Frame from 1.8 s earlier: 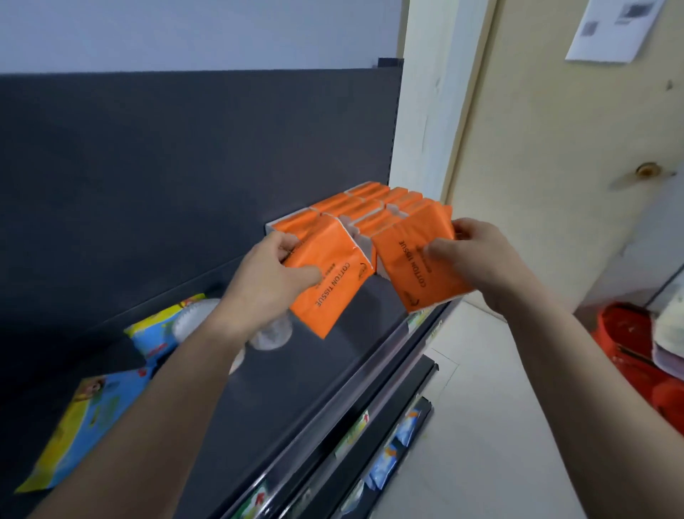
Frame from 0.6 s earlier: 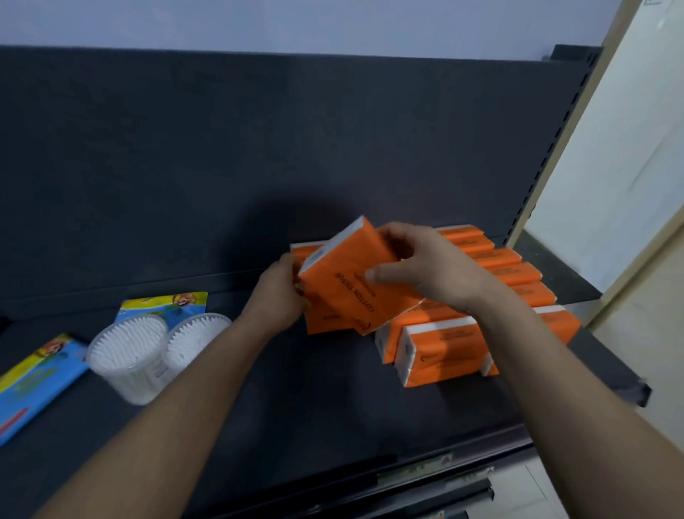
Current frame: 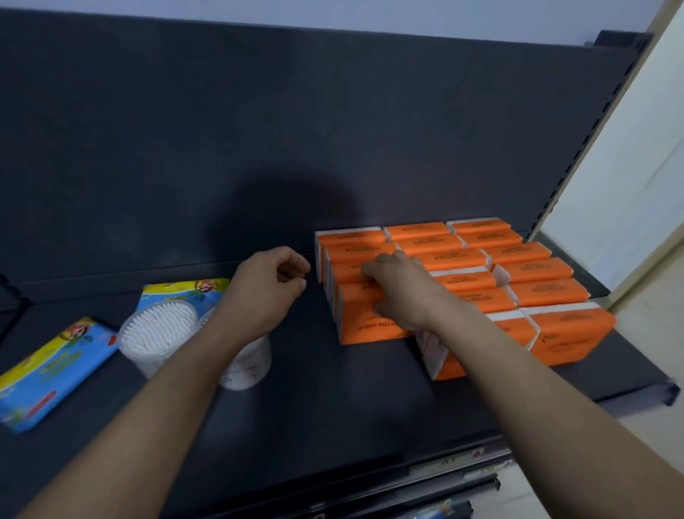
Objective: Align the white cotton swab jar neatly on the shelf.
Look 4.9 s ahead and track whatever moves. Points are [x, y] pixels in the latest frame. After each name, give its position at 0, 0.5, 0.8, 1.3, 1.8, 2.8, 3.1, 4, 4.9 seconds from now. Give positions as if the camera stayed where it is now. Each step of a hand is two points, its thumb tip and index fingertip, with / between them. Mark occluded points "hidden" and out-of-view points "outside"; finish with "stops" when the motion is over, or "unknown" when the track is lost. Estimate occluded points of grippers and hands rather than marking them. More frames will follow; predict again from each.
orange cotton tissue pack: [369, 311] [364, 325] hidden hidden hidden hidden hidden hidden hidden
blue and yellow wipes pack: [53, 370] [53, 370] [53, 370] [63, 364] [58, 367] hidden hidden outside outside
blue and yellow wipes pack: [184, 293] [184, 293] [184, 293] [169, 299] [178, 297] outside outside outside outside
left hand: [302, 276]/[311, 266] [243, 273]/[253, 264] [118, 301]/[131, 297] [49, 379]/[11, 358] [56, 372]/[20, 365] unknown
right hand: [382, 298]/[360, 278] [316, 285]/[312, 254] [237, 285]/[238, 258] [193, 308]/[196, 294] [194, 307]/[192, 285] outside outside outside outside

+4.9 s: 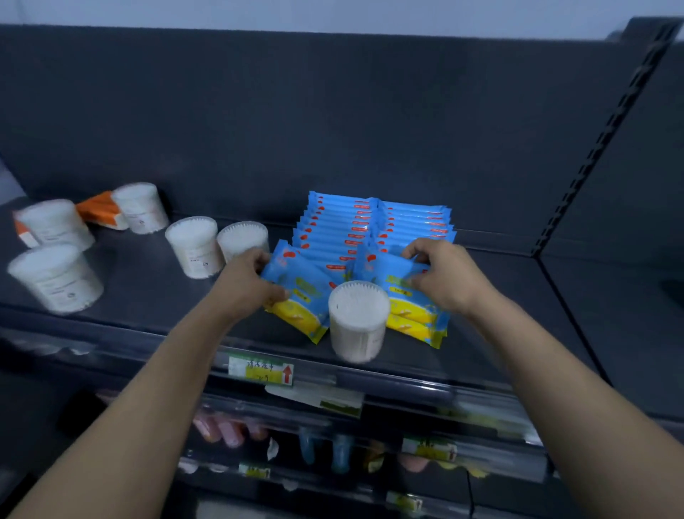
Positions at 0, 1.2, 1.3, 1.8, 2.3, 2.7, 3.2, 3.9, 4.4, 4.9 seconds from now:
blue and yellow wipes pack: [301, 289] [325, 289] [324, 288] [324, 288] [325, 291] [320, 293] [320, 293] [320, 293] [320, 293] hidden
blue and yellow wipes pack: [401, 287] [403, 294] [402, 293] [407, 296] [412, 301] [420, 301] [420, 301] [420, 301] [420, 301] hidden
white cotton swab jar: [196, 247] [196, 247] [196, 247] [196, 247] [196, 247] [196, 247] [195, 245] [204, 189] [452, 200] outside
white cotton swab jar: [244, 242] [244, 242] [244, 242] [244, 242] [244, 242] [244, 242] [242, 251] [256, 198] [543, 231] outside
left hand: [290, 293]/[279, 268] [307, 295]/[300, 251] [306, 296]/[301, 252] [313, 298]/[303, 255] [308, 296]/[306, 248] [275, 264]/[277, 237] [198, 245]/[183, 211] [199, 181]/[189, 147] [465, 207]/[448, 148] outside
right hand: [408, 278]/[401, 256] [426, 292]/[411, 270] [428, 293]/[413, 278] [427, 291]/[414, 271] [422, 281]/[413, 261] [363, 247]/[361, 229] [223, 249]/[247, 218] [239, 208]/[264, 150] [543, 243]/[586, 163] outside

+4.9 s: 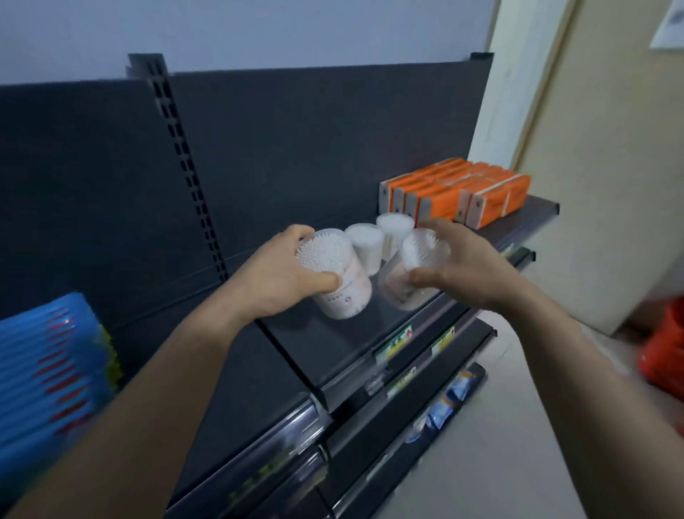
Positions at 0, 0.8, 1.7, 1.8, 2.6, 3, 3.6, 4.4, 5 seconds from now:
white cotton swab jar: [364, 246] [364, 246] [364, 246] [364, 246] [364, 246] [364, 247] [344, 257] [350, 257] [350, 257]
white cotton swab jar: [394, 232] [394, 232] [394, 232] [394, 232] [394, 232] [398, 232] [381, 237] [391, 237] hidden
white cotton swab jar: [336, 274] [384, 274] [390, 284] [390, 284] [393, 279] stops
left hand: [343, 280]/[324, 230] [396, 277]/[374, 248] [411, 287]/[372, 258] [411, 287]/[371, 257] [372, 225]/[358, 223] [388, 231]/[349, 222] [359, 258]/[334, 231] [332, 238]/[331, 220] [118, 482]/[86, 445]
right hand: [402, 275]/[415, 215] [418, 254]/[403, 220] [423, 276]/[387, 243] [423, 277]/[387, 243] [397, 204]/[382, 192] [393, 229]/[376, 203] [377, 237]/[356, 215] [370, 214]/[354, 202] [211, 353]/[180, 322]

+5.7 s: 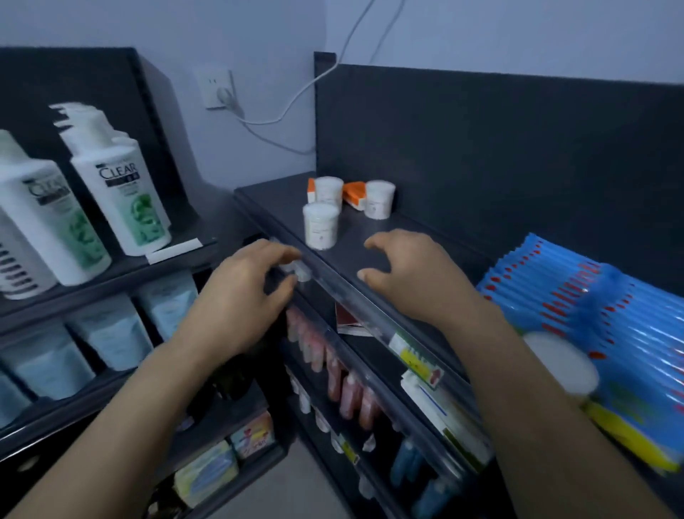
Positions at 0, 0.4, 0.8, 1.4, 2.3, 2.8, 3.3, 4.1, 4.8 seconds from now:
orange cotton tissue pack: [311, 190] [311, 190] [311, 190] [325, 190] [324, 141] [357, 136] [489, 192] hidden hidden
orange cotton tissue pack: [355, 194] [355, 194] [355, 194] [352, 185] [358, 148] [407, 133] [551, 203] hidden hidden
left hand: [293, 274]/[303, 254] [290, 192]/[294, 177] [325, 167]/[329, 159] [327, 182]/[313, 186] [324, 134]/[315, 133] [353, 116]/[348, 127] [483, 167]/[479, 177] unknown
right hand: [361, 266]/[368, 243] [326, 190]/[331, 182] [368, 178]/[373, 173] [352, 188]/[366, 186] [367, 151]/[378, 140] [418, 132]/[429, 133] [573, 208]/[608, 205] unknown

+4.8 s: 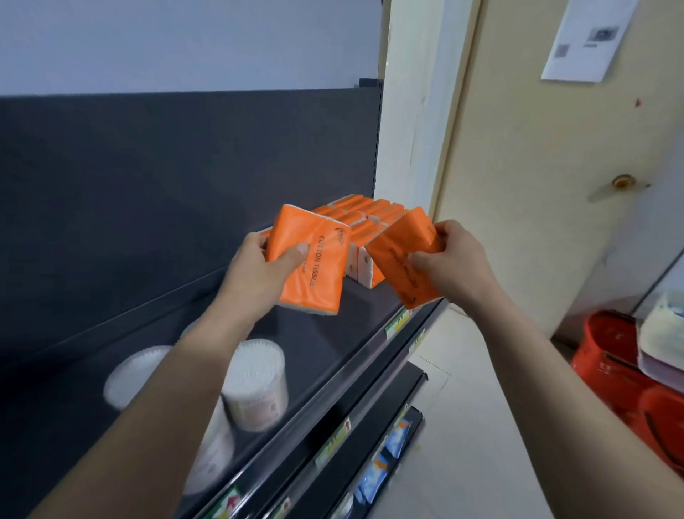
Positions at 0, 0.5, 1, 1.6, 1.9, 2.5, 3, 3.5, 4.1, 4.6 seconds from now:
orange cotton tissue pack: [310, 260] [306, 286] [331, 300] [358, 272] [361, 271] hidden hidden hidden hidden hidden
orange cotton tissue pack: [408, 258] [360, 258] [344, 265] [356, 241] [356, 241] hidden hidden hidden hidden hidden
left hand: [304, 239]/[285, 234] [310, 278]/[286, 269] [331, 302]/[320, 280] [347, 273]/[333, 258] [350, 266]/[327, 251] [214, 354]/[202, 348] unknown
right hand: [411, 252]/[423, 229] [351, 267]/[333, 244] [337, 265]/[315, 248] [357, 225]/[340, 223] [346, 223]/[333, 214] [240, 290]/[215, 274] unknown

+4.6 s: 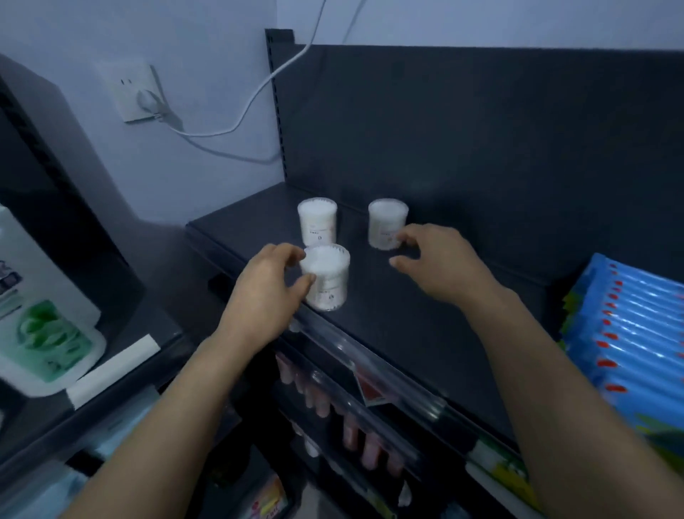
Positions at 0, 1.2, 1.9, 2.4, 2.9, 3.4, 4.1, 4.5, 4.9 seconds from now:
white cotton swab jar: [326, 276] [346, 240] outside hidden hidden hidden hidden outside outside
white cotton swab jar: [387, 224] [408, 220] outside hidden hidden hidden hidden hidden hidden
left hand: [314, 271]/[305, 250] [340, 202]/[342, 224] outside unknown
right hand: [391, 259]/[398, 244] [394, 195]/[410, 197] outside unknown

